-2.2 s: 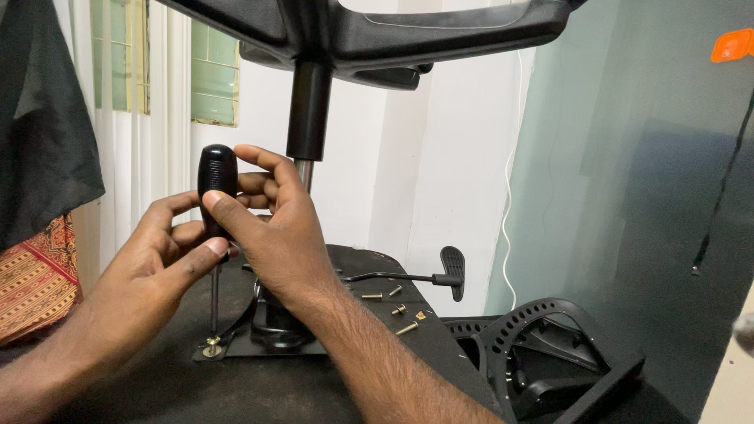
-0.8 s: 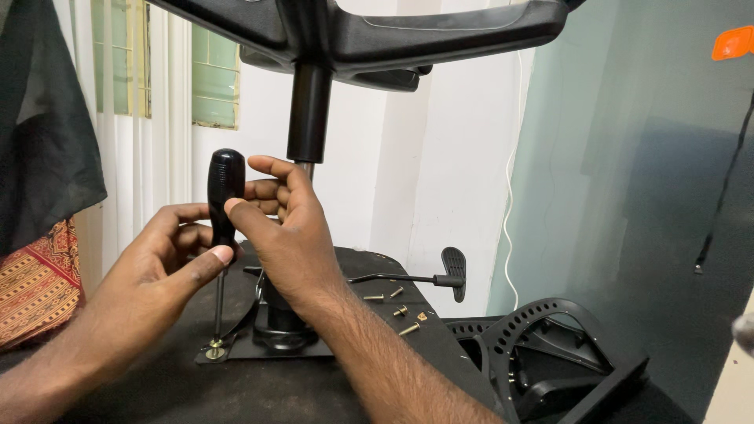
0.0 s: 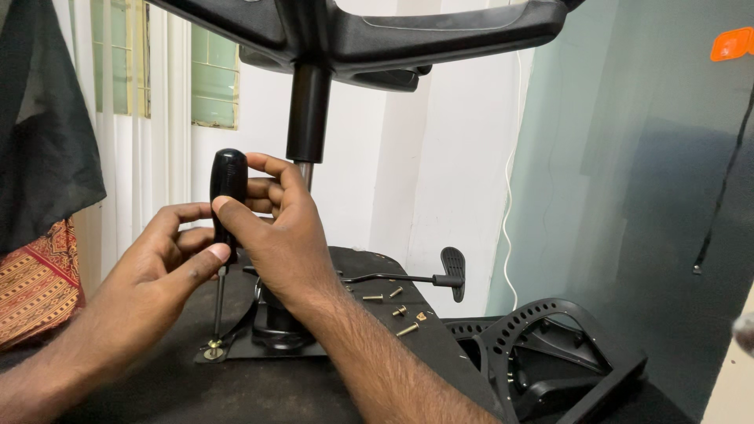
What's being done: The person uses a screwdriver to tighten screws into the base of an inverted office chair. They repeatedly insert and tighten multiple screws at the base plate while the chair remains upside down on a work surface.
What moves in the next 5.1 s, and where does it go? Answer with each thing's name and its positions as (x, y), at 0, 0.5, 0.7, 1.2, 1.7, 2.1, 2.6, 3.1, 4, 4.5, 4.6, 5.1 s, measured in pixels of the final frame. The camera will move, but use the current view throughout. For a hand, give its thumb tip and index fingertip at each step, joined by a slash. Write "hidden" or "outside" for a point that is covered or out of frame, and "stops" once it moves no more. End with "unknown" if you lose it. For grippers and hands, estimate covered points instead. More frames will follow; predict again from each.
left hand: (219, 248)/(218, 213) (224, 254)/(214, 212) (215, 248)/(213, 211) (224, 250)/(215, 209) (224, 258)/(216, 224) (223, 258)/(219, 226) (233, 265)/(234, 239) (234, 265)/(224, 230) (231, 258)/(216, 221) (214, 239)/(219, 213) (203, 244)/(201, 220) (219, 254)/(212, 217)
right hand: (223, 202)/(250, 163) (214, 197)/(250, 164) (232, 191)/(253, 158) (211, 200)/(245, 160) (209, 203)/(245, 172) (211, 203)/(244, 174) (216, 214)/(241, 185) (207, 213)/(241, 214) (198, 182)/(238, 161) (234, 178)/(223, 145) (223, 178)/(223, 149) (225, 166)/(226, 143)

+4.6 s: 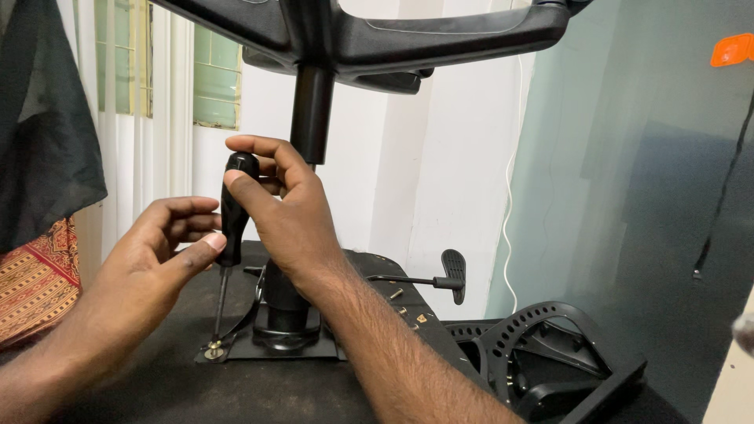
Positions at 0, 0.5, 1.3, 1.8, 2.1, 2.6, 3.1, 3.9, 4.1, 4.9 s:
left hand: (208, 242)/(205, 219) (224, 253)/(216, 215) (225, 245)/(219, 209) (222, 244)/(214, 214) (232, 256)/(216, 218) (211, 243)/(221, 217) (227, 253)/(212, 215) (236, 254)/(212, 221) (235, 256)/(217, 217) (232, 253)/(211, 221)
right hand: (230, 177)/(230, 148) (232, 165)/(232, 142) (226, 173)/(236, 146) (218, 184)/(224, 147) (205, 186)/(228, 152) (246, 186)/(228, 146) (212, 190)/(235, 153) (215, 191)/(227, 148) (213, 192)/(231, 150) (220, 194)/(234, 150)

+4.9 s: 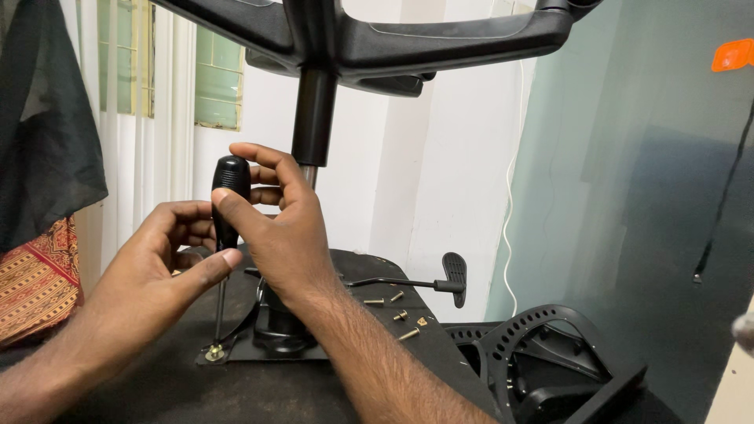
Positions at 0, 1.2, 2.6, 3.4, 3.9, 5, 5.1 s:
right hand: (219, 197)/(234, 153) (214, 200)/(231, 154) (238, 197)/(243, 150) (222, 199)/(245, 158) (241, 207)/(242, 153) (242, 205)/(243, 156) (236, 204)/(244, 155)

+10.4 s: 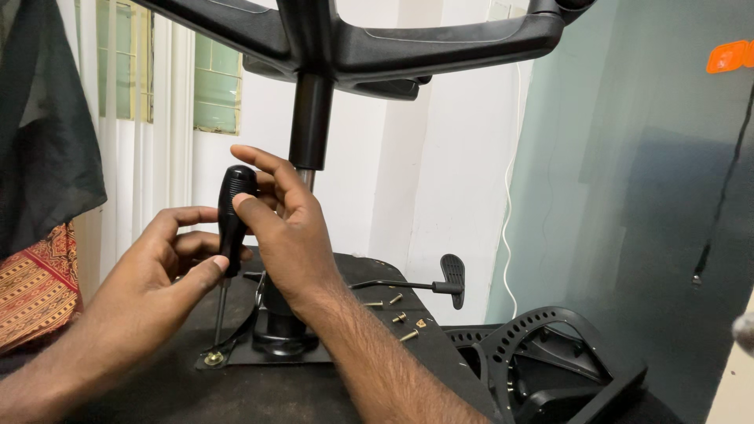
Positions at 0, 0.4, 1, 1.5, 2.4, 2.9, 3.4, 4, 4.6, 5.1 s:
left hand: (217, 265)/(217, 225) (230, 263)/(209, 224) (216, 243)/(208, 219) (227, 227)/(217, 199) (221, 219)/(214, 207) (227, 228)/(207, 206) (229, 231)/(220, 224) (232, 238)/(222, 218) (219, 223)/(216, 214) (228, 233)/(218, 215)
right hand: (239, 200)/(234, 152) (212, 205)/(223, 159) (223, 192)/(224, 155) (221, 178)/(237, 145) (234, 182)/(240, 152) (222, 193)/(231, 156) (249, 181)/(246, 154) (217, 200)/(245, 170) (239, 198)/(242, 161) (243, 186)/(266, 158)

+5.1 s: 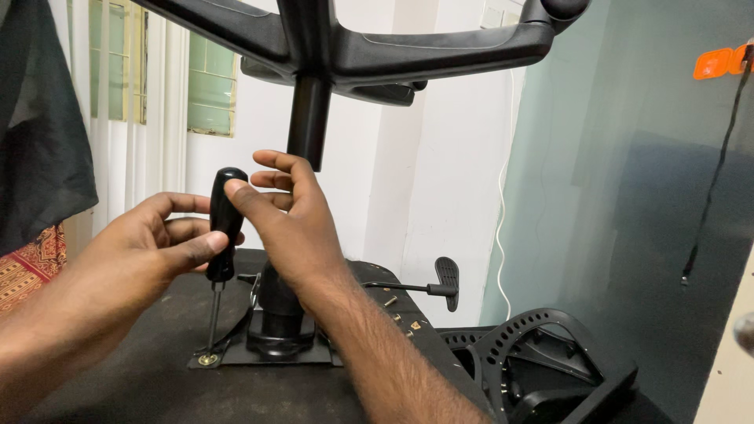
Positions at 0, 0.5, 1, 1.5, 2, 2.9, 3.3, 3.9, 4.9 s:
left hand: (220, 234)/(210, 217) (224, 232)/(214, 213) (224, 249)/(202, 216) (221, 244)/(203, 214) (218, 242)/(226, 226) (223, 251)/(221, 227) (236, 259)/(201, 253) (215, 245)/(204, 224) (222, 243)/(215, 218)
right hand: (235, 187)/(259, 160) (226, 201)/(233, 164) (207, 199)/(226, 168) (231, 204)/(220, 160) (224, 198)/(236, 165) (230, 205)/(228, 171) (211, 200)/(216, 170) (223, 184)/(219, 165) (213, 183)/(226, 177)

